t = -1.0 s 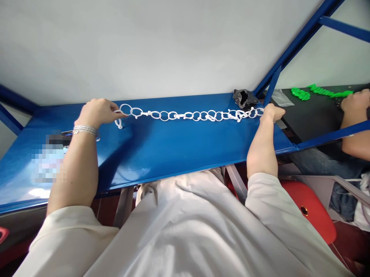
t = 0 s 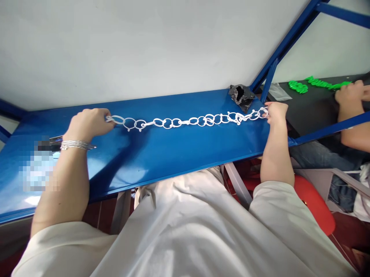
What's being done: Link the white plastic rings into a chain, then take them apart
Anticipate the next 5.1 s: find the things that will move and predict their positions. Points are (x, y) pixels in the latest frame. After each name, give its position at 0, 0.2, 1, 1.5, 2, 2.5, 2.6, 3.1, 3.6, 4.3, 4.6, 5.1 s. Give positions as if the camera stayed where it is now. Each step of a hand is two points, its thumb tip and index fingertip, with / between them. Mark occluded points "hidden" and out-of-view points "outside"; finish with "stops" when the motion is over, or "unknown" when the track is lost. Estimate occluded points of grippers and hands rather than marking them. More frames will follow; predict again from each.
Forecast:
chain of white plastic rings: (190, 122) (189, 123) (184, 124) (195, 124) (198, 118) (200, 120) (200, 119) (194, 121) (209, 119) (214, 118) (220, 121) (226, 120)
white plastic ring: hidden hidden hidden hidden hidden hidden hidden hidden (307, 108) (229, 79) (215, 92) (186, 110)
left hand: (117, 122)/(112, 121) (125, 132)/(122, 125) (226, 127)/(224, 115) (211, 127)/(208, 117) (199, 118)/(197, 116) (195, 118)/(194, 122) (196, 119)/(194, 121) (187, 128)/(185, 115) (129, 136)/(122, 123) (190, 128)/(188, 121) (212, 127)/(210, 117) (187, 115)/(183, 115)

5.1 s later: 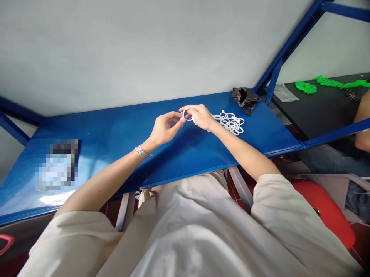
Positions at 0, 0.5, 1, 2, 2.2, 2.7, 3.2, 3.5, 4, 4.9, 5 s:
chain of white plastic rings: (228, 123) (218, 126) (218, 126) (217, 129) stops
white plastic ring: (188, 115) (173, 132) (174, 134) (173, 143) (171, 141) (172, 135) (171, 132) (171, 140) (169, 136) (167, 130) (167, 131)
left hand: (188, 119)/(185, 119) (169, 132)/(169, 136) (170, 133)/(169, 136) (176, 147)/(170, 148) (176, 144)/(167, 148) (171, 134)/(171, 139) (170, 133)/(171, 135) (173, 136)/(172, 141) (168, 131)/(165, 138) (171, 136)/(170, 136) (172, 137)/(170, 136)
right hand: (186, 110)/(180, 112) (170, 132)/(164, 124) (168, 139)/(169, 134) (170, 147)/(183, 145) (167, 148)/(184, 142) (171, 133)/(174, 136) (174, 144)/(170, 129) (176, 145)/(180, 139) (169, 138)/(180, 136) (172, 131)/(176, 136) (173, 131)/(175, 135)

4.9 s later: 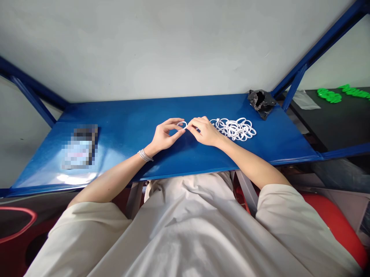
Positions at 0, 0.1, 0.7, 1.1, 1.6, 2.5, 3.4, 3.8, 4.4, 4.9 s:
white plastic ring: (182, 125) (182, 126) (184, 132) (167, 125) (164, 124) (156, 123) stops
white plastic ring: hidden hidden hidden (194, 126) (194, 128) (181, 135) (188, 142) (187, 141) (185, 129) (181, 133)
left hand: (186, 132)/(184, 132) (187, 132)/(183, 132) (187, 137)/(186, 131) (173, 126)/(170, 121) (173, 126)/(170, 118) (189, 138)/(183, 141) (192, 150)/(182, 151) (192, 152)/(179, 152) (186, 133)/(185, 133) (184, 127)/(183, 133)
right hand: (187, 127)/(189, 132) (187, 127)/(189, 132) (185, 130)/(187, 133) (197, 121)/(200, 122) (192, 132)/(191, 123) (185, 134)/(186, 134) (179, 148)/(197, 143) (181, 152)/(198, 143) (186, 126)/(188, 132) (185, 141)/(185, 136)

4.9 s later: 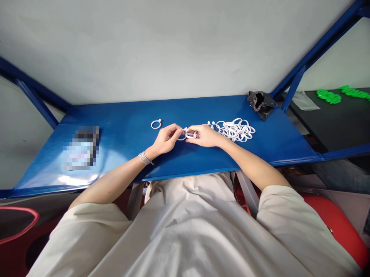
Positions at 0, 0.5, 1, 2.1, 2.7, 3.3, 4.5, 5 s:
white plastic ring: (182, 135) (184, 139) (183, 128) (186, 135) (162, 121) hidden hidden (158, 127)
left hand: (184, 128)/(183, 135) (187, 134)/(183, 141) (185, 131)/(183, 134) (187, 141)/(187, 130) (166, 122)/(165, 116) (182, 133)/(183, 127) (182, 138)/(179, 129) unknown
right hand: (185, 142)/(186, 137) (181, 140)/(190, 133) (185, 132)/(186, 123) (186, 134)/(190, 136) (189, 132)/(189, 124) (190, 132)/(190, 132) (188, 134)/(190, 137) (189, 132)/(191, 135)

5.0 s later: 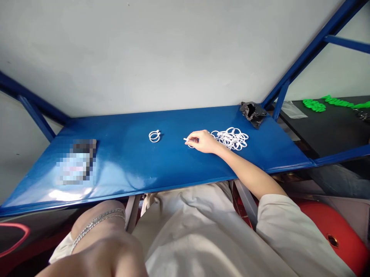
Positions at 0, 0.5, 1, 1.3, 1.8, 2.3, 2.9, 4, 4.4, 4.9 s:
white plastic ring: (189, 141) (189, 141) (187, 144) (186, 150) (185, 146) (185, 140) (184, 139) (182, 136) (186, 140) (185, 146)
right hand: (186, 143)/(187, 145) (186, 143)/(187, 146) (189, 145)/(187, 148) (190, 158)/(194, 155) (189, 150)/(193, 149) (186, 138)/(188, 140) (185, 145)/(187, 139) (185, 139)/(186, 141) (183, 147)/(191, 142) (183, 143)/(193, 147)

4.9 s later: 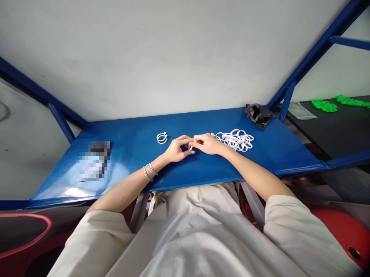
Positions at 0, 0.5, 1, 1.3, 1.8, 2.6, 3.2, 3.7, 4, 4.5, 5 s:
white plastic ring: (191, 146) (189, 149) (171, 134) stops
white plastic ring: hidden hidden (201, 139) (201, 139) (201, 141) (192, 141) (190, 149) (191, 149) (191, 149) stops
left hand: (196, 152)/(196, 143) (194, 155)/(192, 150) (173, 133)/(170, 132) (166, 134)/(163, 131) (171, 136)/(172, 131) (192, 140)/(189, 141) (191, 141)/(181, 153) (191, 142)/(179, 153) (192, 143)/(179, 154) (188, 141)/(180, 149) (188, 144)/(178, 148)
right hand: (189, 144)/(198, 148) (188, 145)/(192, 151) (195, 143)/(197, 138) (198, 146)/(198, 133) (200, 139)/(202, 138) (192, 141)/(192, 141) (188, 158)/(199, 153) (191, 157)/(200, 153) (190, 157)/(196, 154) (190, 153)/(188, 141) (191, 158)/(194, 151)

